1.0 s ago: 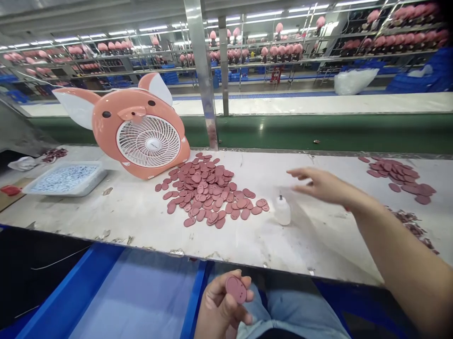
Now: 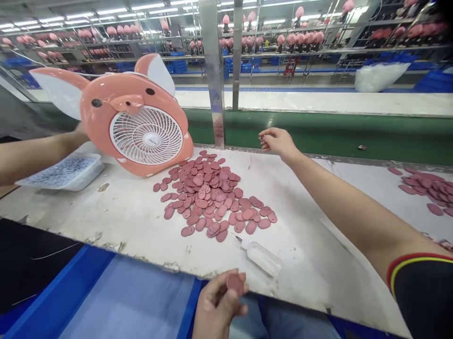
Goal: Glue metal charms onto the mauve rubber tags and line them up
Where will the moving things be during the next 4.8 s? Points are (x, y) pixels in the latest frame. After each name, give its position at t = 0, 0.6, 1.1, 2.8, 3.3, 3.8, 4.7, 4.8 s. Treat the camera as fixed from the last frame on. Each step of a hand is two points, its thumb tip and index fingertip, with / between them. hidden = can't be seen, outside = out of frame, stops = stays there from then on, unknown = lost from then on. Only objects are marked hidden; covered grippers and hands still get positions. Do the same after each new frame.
mauve oval rubber tag: hidden (242, 285) outside outside outside outside outside outside
small metal charm: (261, 140) (289, 248) outside outside hidden hidden outside outside
right hand: (257, 134)/(258, 138) (293, 258)/(278, 245) outside outside unknown

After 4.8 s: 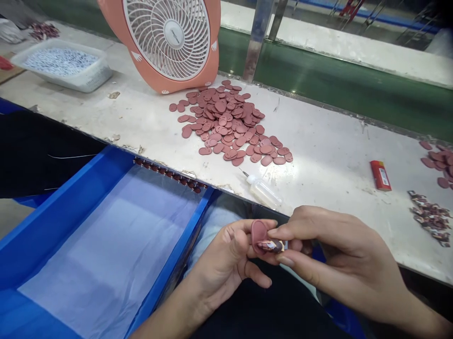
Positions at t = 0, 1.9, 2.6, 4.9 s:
clear glue bottle: (264, 192) (264, 192) (276, 197) hidden
left hand: (240, 228)/(275, 228) (198, 193)/(194, 196) (204, 151)/(202, 150) (257, 251)/(263, 228)
right hand: (278, 250)/(271, 239) (270, 225)/(262, 220) (270, 204)/(274, 190) unknown

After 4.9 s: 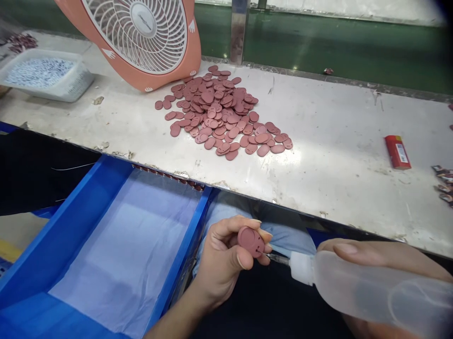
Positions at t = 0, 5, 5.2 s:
mauve oval rubber tag: (251, 242) hidden (243, 224)

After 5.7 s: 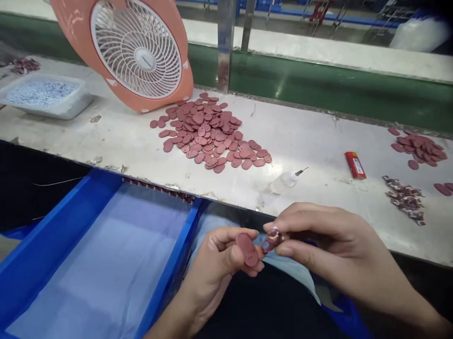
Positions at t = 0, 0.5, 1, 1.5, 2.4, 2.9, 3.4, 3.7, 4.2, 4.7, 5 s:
mauve oval rubber tag: (247, 250) (247, 248) (246, 244) (242, 244) (247, 268) (242, 246) (238, 242) (235, 242) (221, 241) (209, 211) (186, 212)
small metal charm: (273, 239) (258, 245) (258, 246) (256, 261) (272, 301) (258, 265) (251, 256) (244, 248) (228, 245) (202, 226) (175, 219)
left hand: (244, 251)/(253, 241) (245, 245)/(256, 245) (242, 239)/(256, 243) (241, 246)/(249, 239) (261, 279)/(254, 256) (244, 254)/(250, 240) (236, 245)/(249, 237) (226, 239)/(247, 239) (211, 235)/(238, 245) (201, 233)/(201, 229) (178, 218)/(181, 222)
right hand: (275, 253)/(267, 239) (264, 252)/(255, 245) (265, 254)/(255, 246) (266, 264)/(253, 252) (288, 338)/(256, 287) (267, 270)/(254, 256) (260, 259)/(248, 251) (253, 264)/(238, 230) (235, 252)/(221, 241) (215, 232)/(206, 222) (200, 241)/(187, 233)

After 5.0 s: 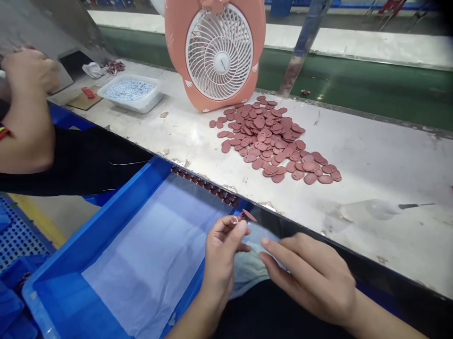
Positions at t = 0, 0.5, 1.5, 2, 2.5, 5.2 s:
clear glue bottle: (369, 210) (369, 210) (369, 210) (369, 210) (393, 217) hidden
left hand: (244, 221)/(239, 223) (171, 173)/(166, 176) (174, 172)/(167, 176) (199, 150)/(189, 143) (236, 195)/(240, 182) (331, 284)/(331, 255)
right hand: (270, 252)/(265, 242) (300, 250)/(291, 242) (311, 239)/(302, 232) (361, 226)/(421, 205) (376, 222)/(366, 208) unknown

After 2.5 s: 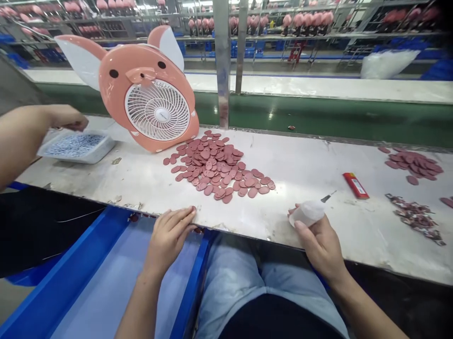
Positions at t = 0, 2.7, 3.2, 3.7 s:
clear glue bottle: (307, 214) hidden hidden (349, 277)
left hand: (194, 227)/(197, 214) (252, 292)/(255, 264) (253, 291)/(255, 263) (246, 285)/(248, 258)

